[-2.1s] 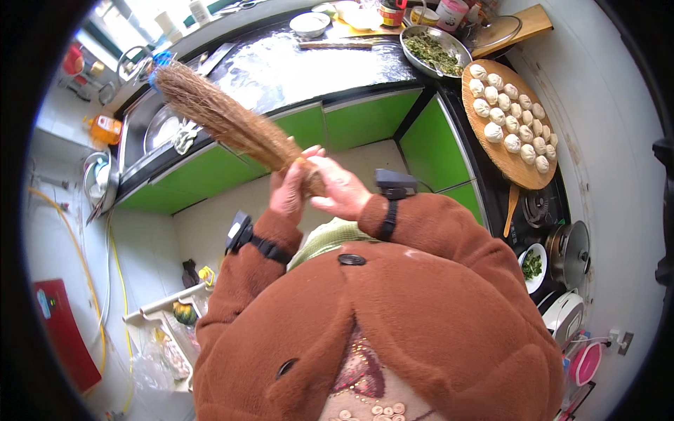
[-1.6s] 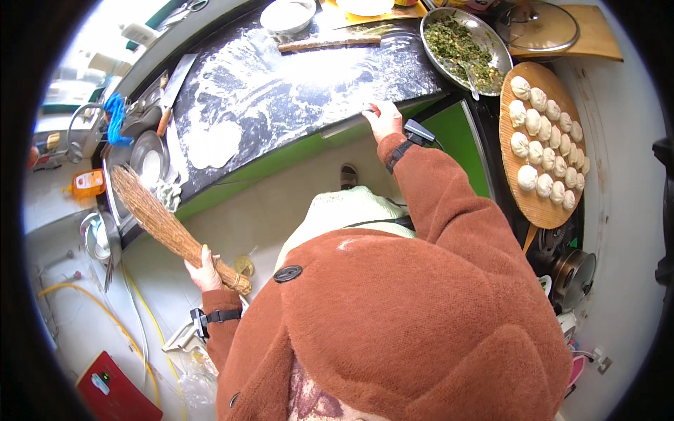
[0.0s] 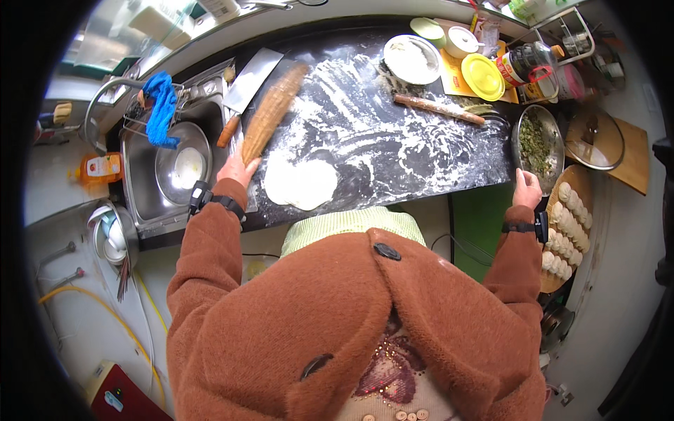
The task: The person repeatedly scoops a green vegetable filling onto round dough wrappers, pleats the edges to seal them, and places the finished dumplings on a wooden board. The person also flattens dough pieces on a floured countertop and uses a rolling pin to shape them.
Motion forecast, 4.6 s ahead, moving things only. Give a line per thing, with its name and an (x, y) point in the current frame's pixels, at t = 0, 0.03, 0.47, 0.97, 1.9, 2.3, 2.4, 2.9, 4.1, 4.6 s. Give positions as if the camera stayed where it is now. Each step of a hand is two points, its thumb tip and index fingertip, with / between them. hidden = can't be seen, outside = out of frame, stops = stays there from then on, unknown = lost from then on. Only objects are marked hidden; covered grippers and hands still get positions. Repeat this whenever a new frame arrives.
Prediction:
straw hand brush: (270, 116) (277, 116) (288, 80) (306, 60) (321, 131) (303, 97) (318, 110) (295, 95) (276, 99) (276, 99)
left hand: (259, 163)/(241, 142) (263, 163)/(247, 141) (272, 122)/(259, 103) (279, 97)/(277, 69) (273, 161)/(279, 131) (271, 139)/(269, 110) (277, 143)/(281, 114) (267, 138)/(261, 111) (310, 187)/(303, 171) (306, 189)/(302, 179)
right hand: (520, 170)/(522, 170) (522, 173)/(523, 174) (527, 208)/(527, 207) (519, 228)/(520, 225) (508, 240)/(508, 237) (505, 245)/(506, 242) (504, 246)/(505, 243) (502, 246)/(502, 244) (435, 208)/(435, 206) (443, 207)/(442, 204)

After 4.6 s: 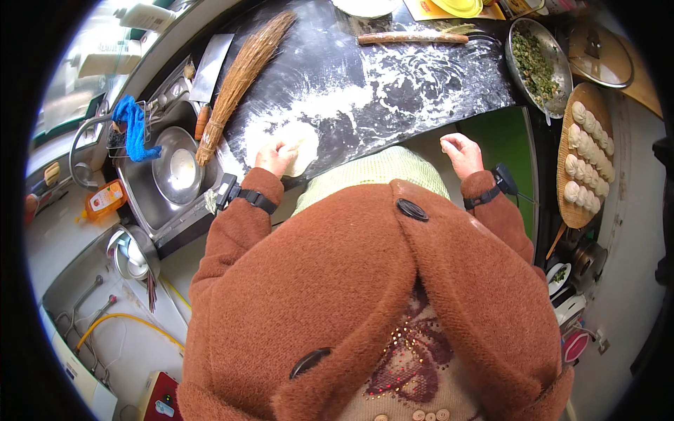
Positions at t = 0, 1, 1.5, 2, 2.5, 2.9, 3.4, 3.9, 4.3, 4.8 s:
round dough wrapper: (295, 146) (404, 95) (453, 88) (521, 84) (503, 56) (495, 50) (488, 51) (486, 53) (489, 49) (535, 55)
metal spoon: (546, 113) (546, 113) (546, 113) (546, 113) (542, 93) (551, 94) (530, 77) (518, 80) (529, 75) (553, 78)
left hand: (294, 154)/(288, 146) (378, 79)/(383, 75) (425, 71)/(438, 71) (506, 69)/(507, 64) (500, 54)/(488, 42) (489, 39)/(487, 38) (484, 44)/(481, 42) (480, 42)/(479, 42) (482, 35)/(484, 37) (525, 34)/(534, 41)
right hand: (443, 143)/(441, 140) (409, 74)/(404, 72) (470, 66)/(462, 70) (522, 81)/(519, 77) (530, 104)/(533, 105) (546, 106)/(545, 104) (530, 91)/(528, 80) (516, 90)/(511, 84) (526, 86)/(520, 80) (548, 101)/(551, 84)

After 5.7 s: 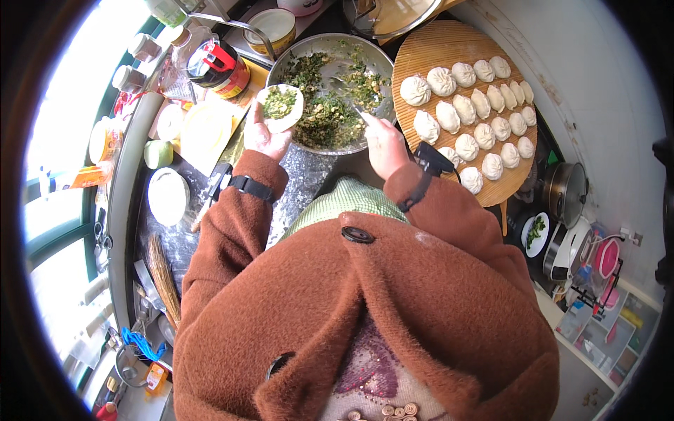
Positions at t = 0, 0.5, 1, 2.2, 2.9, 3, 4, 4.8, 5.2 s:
round dough wrapper: (280, 106) (261, 121) (260, 118) (324, 102) (312, 103) (311, 103) (317, 113) stops
metal spoon: (357, 109) (333, 133) (332, 131) (345, 119) (345, 109) (351, 108) (347, 92) stops
left hand: (258, 100)/(273, 91) (236, 120)/(253, 109) (234, 117)/(251, 104) (301, 86)/(317, 82) (287, 87)/(308, 84) (285, 88)/(306, 84) (287, 98)/(315, 95) (288, 101)/(315, 94) (293, 103)/(317, 96)
right hand: (370, 130)/(364, 116) (346, 142)/(338, 136) (345, 138)/(337, 135) (362, 151)/(352, 124) (365, 134)/(354, 123) (371, 132)/(361, 120) (343, 125)/(344, 116) (336, 135)/(342, 110) (334, 131)/(341, 110)

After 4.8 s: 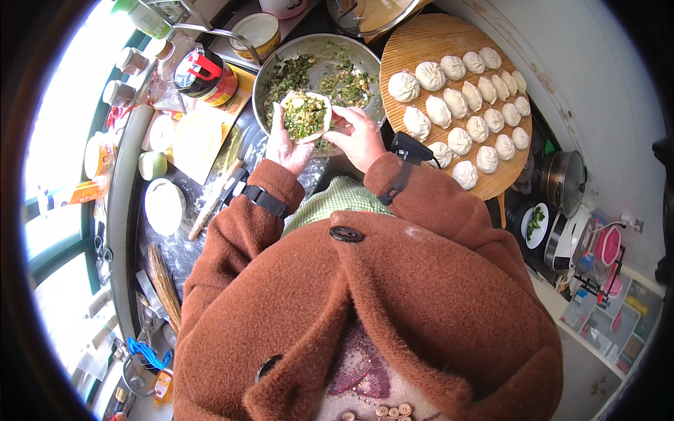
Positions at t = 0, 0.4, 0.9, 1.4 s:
left hand: (276, 106)/(302, 97) (281, 107)/(305, 98) (282, 107)/(305, 100) (289, 108)/(309, 100)
right hand: (325, 136)/(329, 111) (323, 133)/(329, 111) (328, 125)/(330, 118) (333, 121)/(332, 112)

